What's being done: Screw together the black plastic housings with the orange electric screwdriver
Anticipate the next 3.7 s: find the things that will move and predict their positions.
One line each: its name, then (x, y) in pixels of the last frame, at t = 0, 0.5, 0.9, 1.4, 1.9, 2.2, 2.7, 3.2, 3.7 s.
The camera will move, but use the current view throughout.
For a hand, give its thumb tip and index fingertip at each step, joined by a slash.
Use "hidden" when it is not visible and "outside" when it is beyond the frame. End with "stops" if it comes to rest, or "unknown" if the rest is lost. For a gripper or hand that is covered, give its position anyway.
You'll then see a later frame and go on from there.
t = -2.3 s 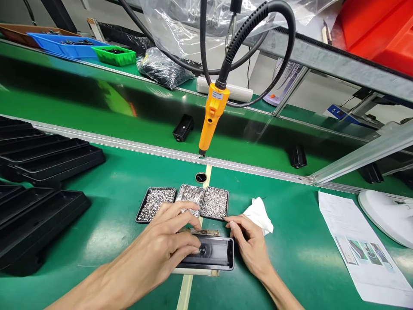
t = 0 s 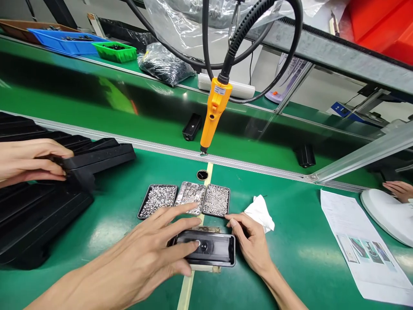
orange electric screwdriver: (215, 114) (215, 114) (215, 114) (215, 114) (225, 131) (263, 143) (251, 162) (228, 163) (230, 158)
left hand: (183, 258)/(199, 249) (187, 268)/(206, 248) (161, 208)/(166, 200) (155, 205)/(163, 212) (154, 199)/(157, 208) (178, 206)/(180, 211) (182, 219)/(186, 203) (175, 219)/(182, 199) (181, 217)/(184, 193)
right hand: (231, 220)/(225, 218) (232, 220)/(225, 217) (232, 220)/(226, 216) (224, 167)/(229, 158) (206, 136)/(215, 123) (231, 141)/(230, 135) (209, 162)/(201, 175) (188, 168)/(181, 179) (196, 155)/(191, 168)

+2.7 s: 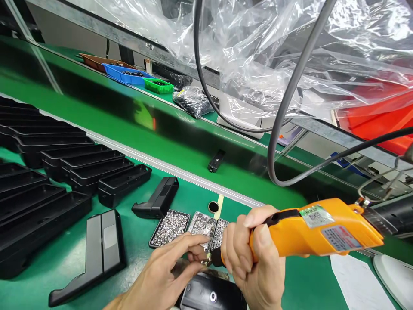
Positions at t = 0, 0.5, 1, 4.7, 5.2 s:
orange electric screwdriver: (300, 232) (283, 230) (276, 220) (250, 179) (274, 270)
left hand: (199, 258)/(208, 241) (192, 256)/(206, 236) (198, 254)/(208, 230) (193, 267)/(200, 246) outside/(213, 266)
right hand: (262, 221)/(252, 228) (242, 220)/(235, 228) (243, 207)/(238, 217) (232, 171)/(237, 177) (266, 254)/(255, 256)

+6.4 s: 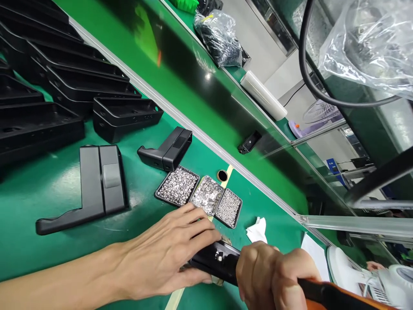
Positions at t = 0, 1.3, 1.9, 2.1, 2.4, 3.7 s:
orange electric screwdriver: (316, 293) (362, 160) stops
black plastic housing: (216, 258) (203, 205) (210, 212) (208, 215) (210, 216) (215, 216)
white wiping cloth: (257, 231) (261, 234) (220, 229) (220, 220) (224, 219) (229, 216)
left hand: (210, 276)/(224, 242) (221, 197)/(218, 204) (224, 201)/(228, 211) (221, 201)/(226, 204) (220, 203)/(224, 203) (218, 201)/(221, 196)
right hand: (277, 279)/(275, 301) (264, 234)/(262, 219) (235, 239)/(220, 236) (232, 232)/(219, 230) (233, 235)/(220, 237) (235, 232)/(221, 227)

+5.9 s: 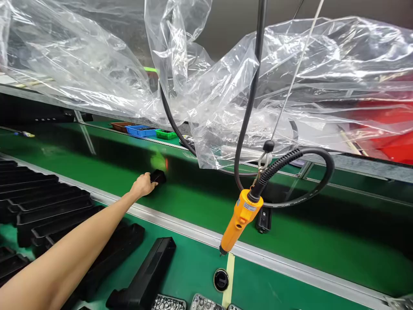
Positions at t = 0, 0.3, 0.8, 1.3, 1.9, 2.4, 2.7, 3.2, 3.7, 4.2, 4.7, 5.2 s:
black plastic housing: (157, 178) (156, 177) (156, 176) (155, 194) stops
black plastic housing: (147, 276) (147, 276) (147, 276) (153, 263) (157, 258) (150, 254) (172, 299) outside outside outside outside outside
left hand: (158, 181)/(153, 177) (156, 180)/(150, 176) (159, 179)/(153, 172) (154, 290)/(161, 246) (151, 287)/(151, 253) (127, 286)/(137, 251) outside/(161, 288) outside/(164, 297) outside/(171, 299) outside unknown

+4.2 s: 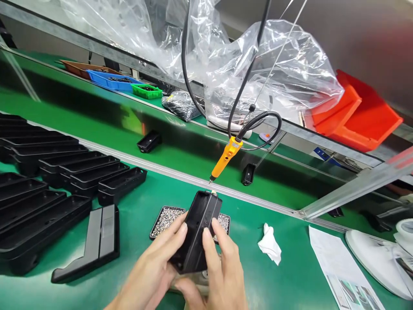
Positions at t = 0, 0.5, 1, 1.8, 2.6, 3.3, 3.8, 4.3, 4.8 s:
orange electric screwdriver: (226, 158) (226, 158) (226, 158) (226, 158) (226, 158) (226, 158) (226, 158) (227, 156) (234, 165)
black plastic housing: (197, 231) (221, 251) (207, 282) (204, 280) (207, 273) (209, 270) stops
left hand: (186, 224)/(190, 211) (209, 255)/(210, 216) (190, 280)/(201, 244) (186, 278)/(199, 246) (187, 251)/(195, 236) (177, 221)/(176, 223) (176, 216)/(174, 222) (176, 217)/(175, 218) (194, 219)/(194, 224)
right hand: (188, 279)/(208, 233) (240, 273)/(243, 234) (218, 305)/(222, 258) (219, 305)/(217, 255) (241, 297)/(224, 254) (240, 252)/(231, 242) (246, 237)/(236, 233) (214, 167)/(224, 158) (219, 173)/(223, 168)

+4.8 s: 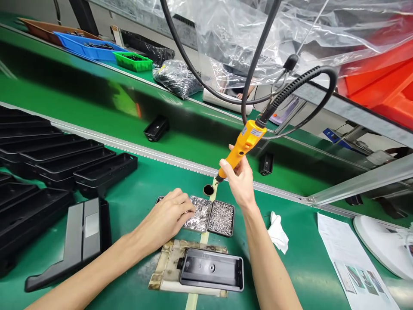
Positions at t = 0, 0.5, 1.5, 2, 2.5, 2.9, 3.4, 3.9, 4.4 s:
orange electric screwdriver: (241, 150) (258, 155) hidden hidden (255, 157) (256, 166) (250, 170) (250, 176) (291, 201)
small metal washer: hidden (199, 206) (210, 262) (214, 268) stops
left hand: (194, 211)/(195, 216) (198, 205)/(197, 213) (196, 260)/(211, 267) (197, 301)/(217, 271) (172, 216)/(172, 217) (168, 210)/(169, 221) (170, 212)/(171, 222) (176, 211)/(170, 222) (197, 233)/(193, 228)
right hand: (222, 160)/(226, 153) (236, 165)/(239, 158) unknown

